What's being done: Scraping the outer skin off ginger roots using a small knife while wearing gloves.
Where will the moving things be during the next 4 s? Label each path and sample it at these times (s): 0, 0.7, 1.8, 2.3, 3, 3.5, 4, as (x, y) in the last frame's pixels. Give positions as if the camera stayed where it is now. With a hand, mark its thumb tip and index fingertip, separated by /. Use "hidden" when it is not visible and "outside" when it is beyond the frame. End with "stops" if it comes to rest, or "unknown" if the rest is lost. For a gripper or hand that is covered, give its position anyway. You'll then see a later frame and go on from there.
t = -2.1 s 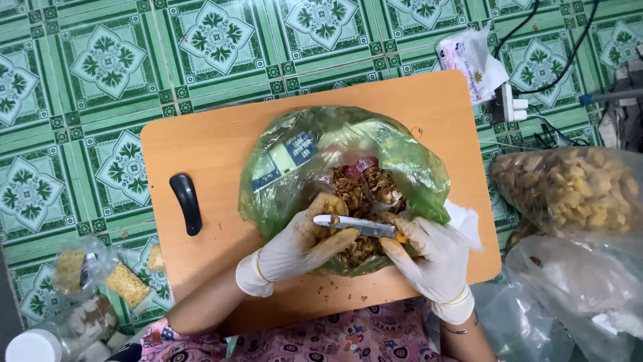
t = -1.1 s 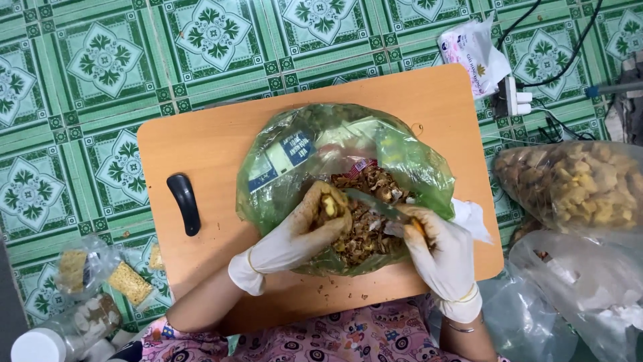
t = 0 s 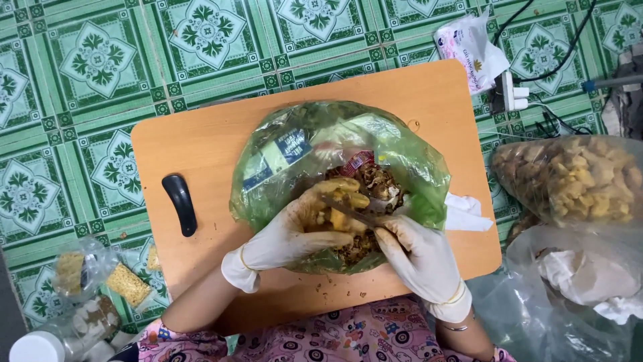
small knife with orange handle: (364, 219) (352, 229) (359, 231) (377, 230) (376, 237) stops
piece of ginger root: (338, 211) (337, 209) (332, 210) (327, 215) stops
left hand: (342, 243)/(354, 189) (346, 240)/(347, 189) (346, 236)/(341, 188) (343, 242)/(352, 203) (330, 241)/(341, 197) (332, 241)/(343, 207) (334, 247)/(343, 212)
right hand: (378, 238)/(378, 227) (370, 241)/(374, 237) (376, 239)/(377, 232) (398, 242)/(400, 236) (402, 248)/(405, 240) (399, 242)/(401, 234) (400, 247)/(401, 240)

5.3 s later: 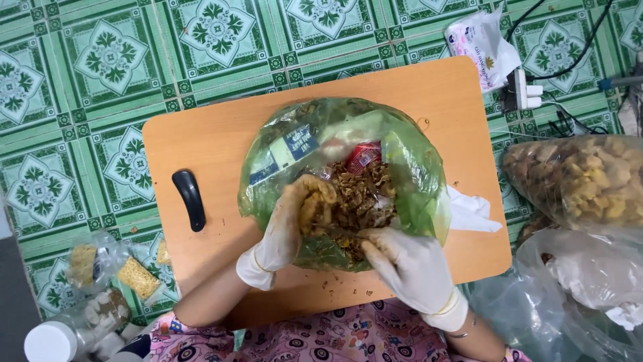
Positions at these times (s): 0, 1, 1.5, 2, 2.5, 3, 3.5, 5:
small knife with orange handle: (352, 235) (351, 221) (345, 224) (343, 227) (346, 227) (346, 220) (346, 222) (336, 238)
piece of ginger root: (315, 210) (322, 193) (320, 196) (321, 201) (322, 198) (319, 205) (318, 202) (311, 196)
left hand: (292, 192)/(329, 195) (309, 175)/(315, 156) (309, 180)/(314, 161) (311, 179)/(328, 172) (310, 185)/(314, 160) (307, 183)/(319, 167) (310, 189)/(311, 165) (296, 189)/(295, 167)
right hand: (365, 243)/(368, 244) (363, 237)/(364, 222) (360, 237)/(358, 225) (357, 237)/(354, 227) (360, 238)/(358, 226) (355, 238)/(350, 229) (357, 239)/(357, 226) (350, 248)/(346, 236)

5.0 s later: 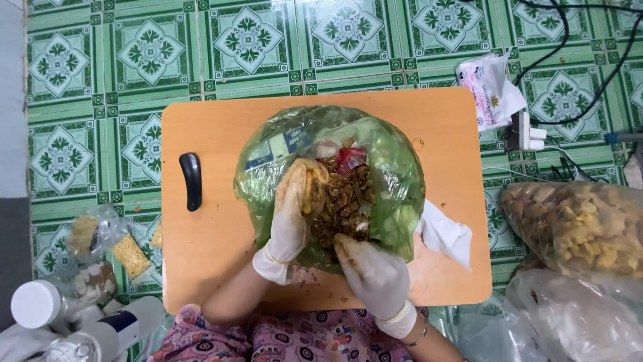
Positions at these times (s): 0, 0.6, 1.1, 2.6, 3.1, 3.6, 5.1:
small knife with orange handle: (333, 234) (341, 228) (343, 226) (354, 219) (353, 223) (355, 224) (362, 217)
piece of ginger root: (314, 196) (323, 199) (319, 197) (325, 203) (326, 206) (327, 207) (334, 201)
left hand: (302, 188)/(304, 167) (314, 199)/(317, 175) (307, 199)/(312, 173) (325, 182)/(342, 186) (324, 183)/(343, 191) (327, 186)/(343, 196) (335, 189)/(350, 178)
right hand: (344, 245)/(342, 233) (354, 239)/(351, 231) (355, 239)/(355, 226) (366, 226)/(365, 224) (367, 230)/(364, 227) (368, 232)/(366, 226) (373, 229)/(375, 219)

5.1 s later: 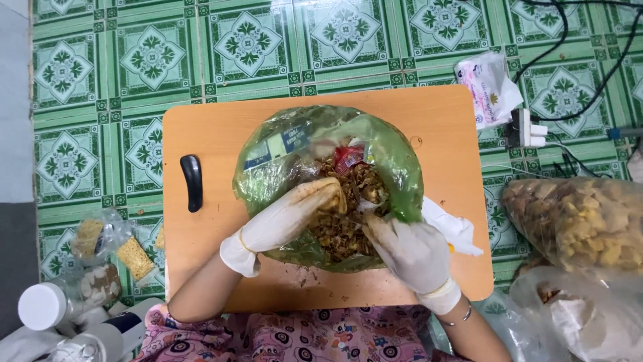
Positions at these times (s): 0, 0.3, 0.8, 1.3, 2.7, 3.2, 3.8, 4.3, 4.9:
small knife with orange handle: (358, 220) (363, 220) (359, 227) (361, 225) (371, 210) (368, 204) (366, 215) stops
left hand: (330, 192)/(346, 180) (322, 188)/(342, 173) (310, 184)/(334, 168) (318, 192)/(341, 174) (358, 226)/(357, 207) (362, 213)/(358, 192) (353, 228)/(356, 199) (358, 225)/(354, 203) (357, 214)/(349, 197)
right hand: (369, 232)/(371, 221) (372, 234)/(376, 223) (371, 237)/(373, 226) (374, 235)/(377, 223) (385, 215)/(383, 213) (381, 212)/(380, 211) (379, 227)/(379, 210) (377, 227)/(381, 215) (368, 229)/(374, 216)

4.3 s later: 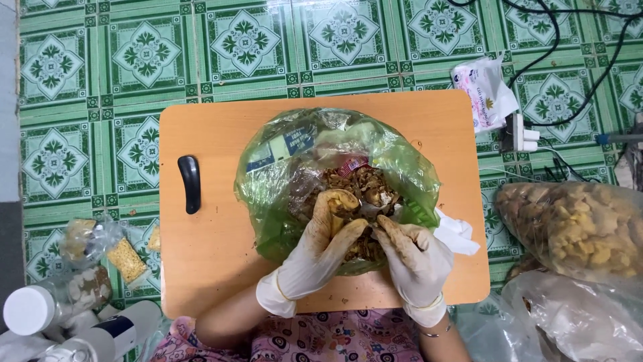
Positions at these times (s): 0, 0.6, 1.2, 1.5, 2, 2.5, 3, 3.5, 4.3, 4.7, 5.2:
small knife with orange handle: (369, 222) (366, 218) (368, 224) (366, 220) (365, 221) (366, 216) (371, 214) (402, 220) (378, 225) (403, 227) (390, 216)
left hand: (362, 229)/(359, 207) (361, 217)/(353, 201) (363, 220)/(356, 197) (360, 216)/(348, 193) (361, 215)/(357, 187) (366, 217)/(355, 188) (368, 215)/(354, 188) (326, 214)/(328, 183) (343, 226)/(360, 198) (338, 219)/(347, 190) (325, 225)/(342, 182)
right hand: (379, 231)/(385, 220) (371, 233)/(377, 220) (365, 243)/(371, 226) (363, 242)/(366, 222) (364, 245)/(362, 227) (366, 244)/(367, 224) (368, 244)/(372, 221) (395, 244)/(395, 232) (352, 219)/(363, 215) (375, 212)/(383, 205) (371, 216)/(374, 211)

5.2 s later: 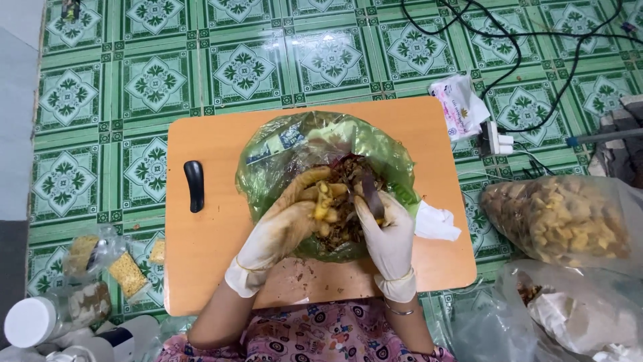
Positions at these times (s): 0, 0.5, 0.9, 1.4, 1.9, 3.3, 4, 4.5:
small knife with orange handle: (373, 199) (371, 198) (357, 214) (359, 215) (359, 215) (364, 203) (355, 210) (355, 206)
piece of ginger root: (323, 204) (323, 203) (323, 203) (319, 205) (316, 205) (311, 204) stops
left hand: (313, 206)/(327, 170) (329, 218)/(338, 180) (330, 218)/(346, 188) (330, 226)/(342, 191) (335, 220)/(337, 196) (337, 216)/(339, 185) (337, 220)/(336, 202) (337, 209)/(340, 191)
right hand: (355, 201)/(358, 197) (362, 221)/(371, 205) (374, 230)/(371, 214) (377, 229)/(380, 214) (376, 229)/(378, 214) (384, 217)/(377, 202) (377, 227)/(370, 210) (372, 216)/(369, 206)

